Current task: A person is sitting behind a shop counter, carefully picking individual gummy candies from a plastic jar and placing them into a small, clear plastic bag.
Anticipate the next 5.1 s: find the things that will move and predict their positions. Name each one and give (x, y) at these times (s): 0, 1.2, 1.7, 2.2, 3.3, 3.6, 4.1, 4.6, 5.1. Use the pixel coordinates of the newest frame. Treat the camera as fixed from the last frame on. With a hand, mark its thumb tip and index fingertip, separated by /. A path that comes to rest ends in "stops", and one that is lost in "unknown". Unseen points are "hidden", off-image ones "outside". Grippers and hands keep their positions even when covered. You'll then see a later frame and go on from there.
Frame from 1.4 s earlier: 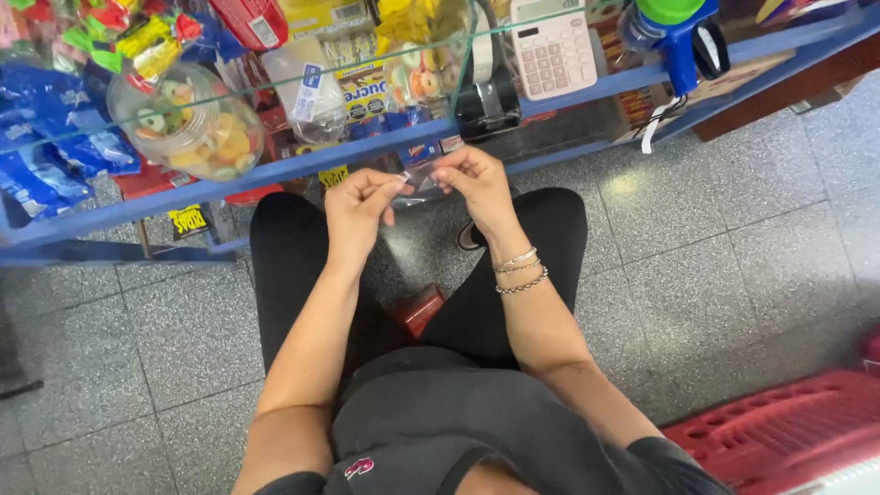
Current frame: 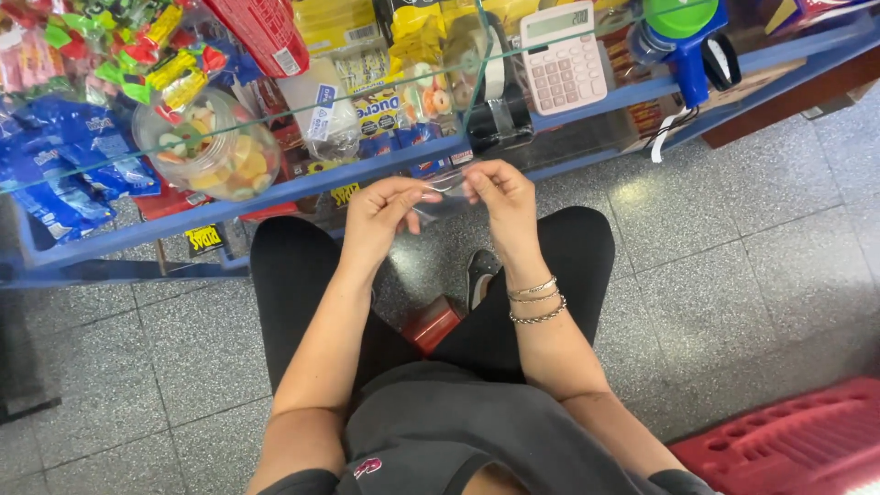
small clear plastic bag: (443, 193) (418, 183) (422, 189) (423, 192) (413, 183) (404, 187) (400, 193) stops
left hand: (425, 188)/(432, 187) (406, 202)/(403, 199) (403, 197)/(401, 191) (400, 193)/(403, 189) (409, 198)/(398, 196) (407, 197)/(407, 190) (389, 200)/(390, 199) (415, 206)/(408, 213) (388, 195)/(382, 200)
right hand: (469, 171)/(465, 172) (438, 182)/(440, 176) (441, 180)/(445, 178) (434, 189)/(438, 182) (416, 197)/(427, 191) (410, 199)/(409, 189) (425, 191)/(425, 193) (422, 205)/(430, 198) (409, 214)/(408, 197)

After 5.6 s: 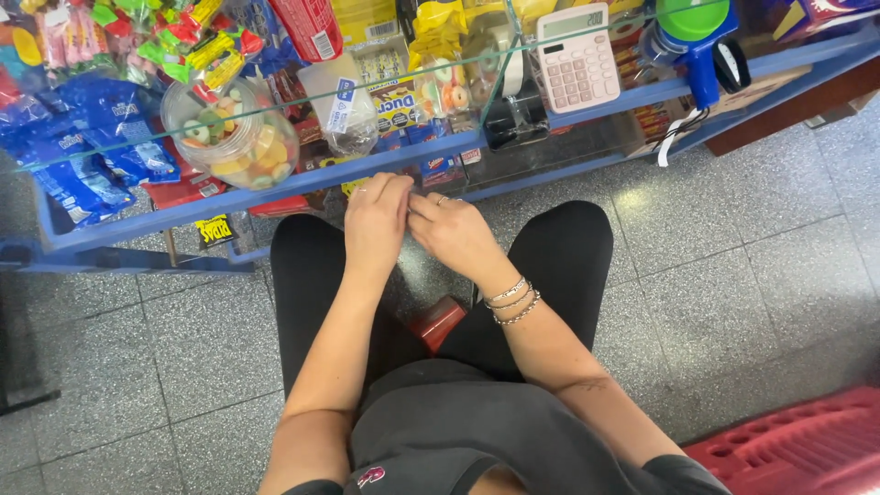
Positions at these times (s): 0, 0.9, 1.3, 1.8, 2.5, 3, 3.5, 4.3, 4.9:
small clear plastic bag: hidden hidden hidden (420, 215) (416, 233) (422, 227) (405, 194) (428, 191) (404, 180)
left hand: (406, 188)/(409, 184) (422, 211)/(426, 210) (414, 211)/(419, 210) (413, 211)/(419, 204) (438, 258)/(447, 202) (437, 251)/(447, 210) (423, 201)/(399, 153) (437, 215)/(423, 212) (397, 185)/(408, 179)
right hand: (410, 223)/(413, 222) (422, 246)/(432, 236) (429, 238)/(433, 238) (423, 236)/(429, 237) (418, 244)/(417, 246) (426, 249)/(427, 243) (445, 181)/(423, 186) (463, 170)/(455, 178) (433, 192)/(430, 195)

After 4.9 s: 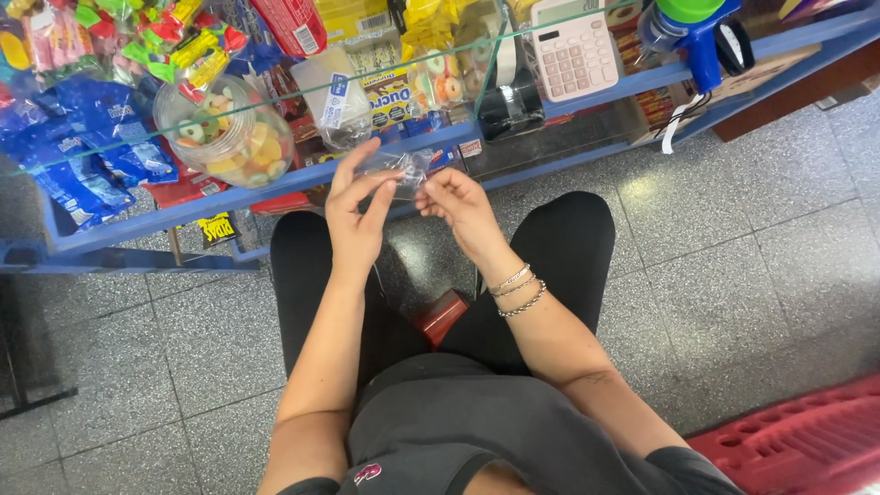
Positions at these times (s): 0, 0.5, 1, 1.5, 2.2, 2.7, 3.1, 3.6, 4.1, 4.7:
small clear plastic bag: (399, 173) (404, 182) (414, 184) (410, 187) (423, 176) (411, 179) (409, 178) stops
yellow gummy ring: hidden hidden hidden hidden hidden hidden hidden hidden (372, 192) (399, 197)
left hand: (391, 179)/(402, 172) (395, 182)/(401, 178) (427, 215)/(418, 195) (386, 187)/(406, 191) (426, 213)/(426, 181) (219, 115)/(223, 106) (227, 85)/(216, 112) (204, 120)/(190, 113) (369, 203)/(360, 201) (385, 186)/(382, 179)
right hand: (429, 185)/(426, 188) (434, 177)/(429, 181) (446, 170)/(438, 177) (436, 177)/(431, 184) (443, 174)/(438, 182) (430, 177)/(433, 188) (432, 176)/(434, 185) (429, 177)/(425, 187) (433, 178)/(429, 185) (430, 185)/(418, 176)

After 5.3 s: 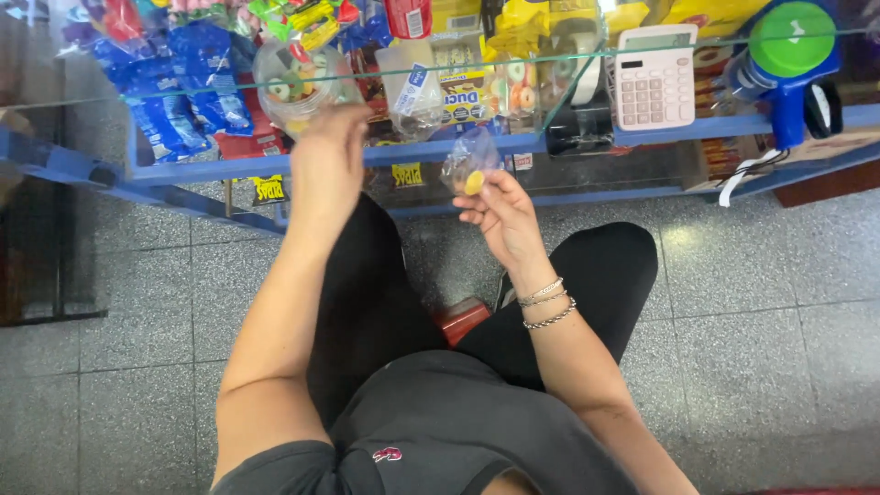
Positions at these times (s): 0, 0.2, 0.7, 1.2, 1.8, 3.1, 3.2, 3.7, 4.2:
orange gummy ring: hidden hidden hidden hidden (347, 139) (483, 175) stops
left hand: (363, 123)/(374, 113) (282, 69)/(291, 78) (316, 52)/(281, 71) (316, 47)/(283, 66) (339, 149)/(334, 141) (334, 118)/(340, 110) (285, 92)/(301, 84) (333, 53)/(289, 78) (306, 73)/(288, 84)

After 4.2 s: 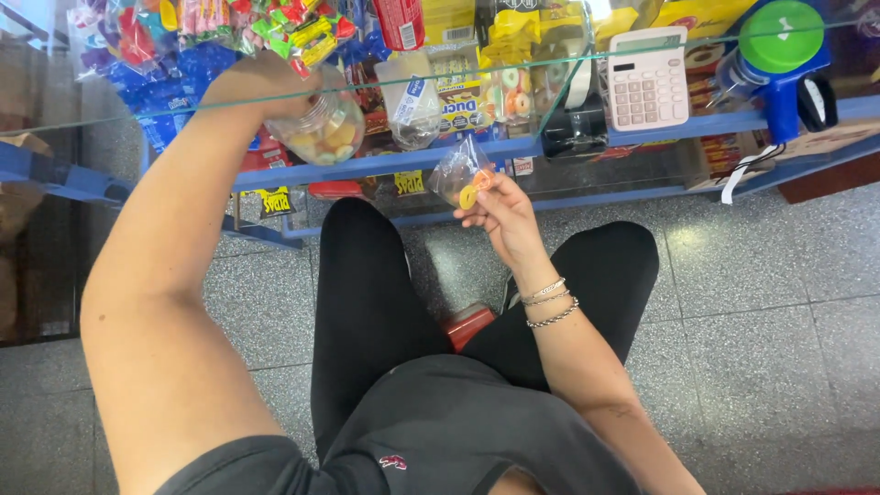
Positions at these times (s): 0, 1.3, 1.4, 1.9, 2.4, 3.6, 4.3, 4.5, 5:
small clear plastic bag: (462, 173) (462, 192) (467, 192) (465, 190) (462, 183) (459, 192) (459, 192) (458, 192) (450, 196)
yellow gummy ring: (467, 197) (462, 208) (462, 207) (462, 206) (461, 206) (466, 212) (466, 213) (467, 213) (459, 216)
orange gummy ring: (483, 180) (478, 189) (481, 188) (469, 191) (473, 185) (475, 189) (476, 189) (476, 189) (470, 194)
left hand: (311, 89)/(294, 100) (450, 181)/(451, 182) (459, 183)/(462, 183) (470, 205)/(470, 180) (262, 126)/(288, 95) (323, 69)/(292, 97) (315, 71)/(301, 66) (319, 70)/(299, 68) (321, 154)/(313, 153)

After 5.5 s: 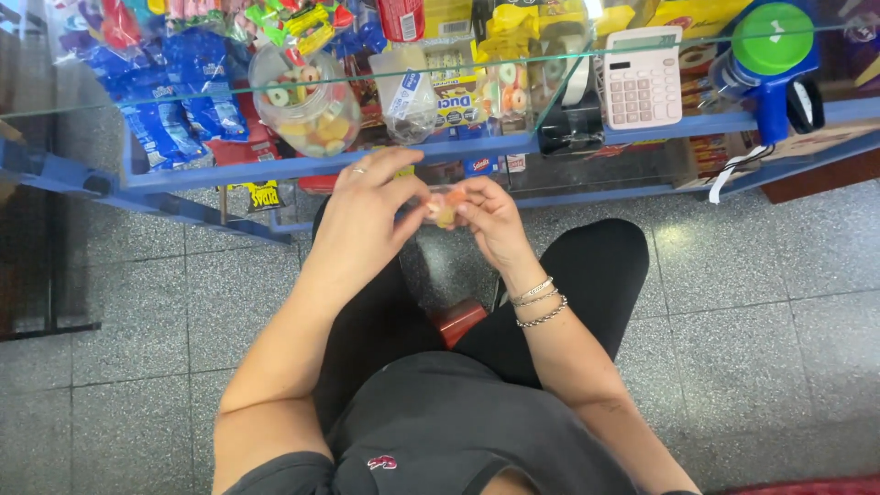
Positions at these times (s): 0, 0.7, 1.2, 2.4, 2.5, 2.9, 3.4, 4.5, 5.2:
small clear plastic bag: (441, 203) (450, 190) (454, 181) (457, 177) (446, 180) (441, 194) (447, 192) (450, 185) (448, 185)
orange gummy ring: (455, 197) (459, 188) (469, 184) (473, 181) (466, 184) (454, 194) hidden hidden hidden
pink and white gummy ring: (439, 202) (445, 192) (450, 184) (453, 181) (446, 183) (433, 195) hidden (443, 186) (441, 185)
orange and white gummy ring: (430, 210) (449, 201) (454, 198) (456, 195) (446, 197) (436, 206) (443, 208) stops
yellow and white gummy ring: hidden hidden hidden hidden (303, 114) (437, 176) (452, 187) stops
left hand: (420, 209)/(421, 204) (450, 189)/(452, 185) (287, 121)/(310, 91) (273, 78)/(275, 67) (292, 121)/(295, 118) (425, 180)/(430, 170) (453, 192)/(450, 176) (288, 84)/(302, 94) (278, 81)/(307, 76)
right hand: (457, 206)/(457, 188) (461, 203)/(460, 182) (465, 196)/(466, 185) (470, 192)/(469, 175) (464, 193)/(464, 178) (451, 203)/(451, 185) (459, 201)/(459, 180) stops

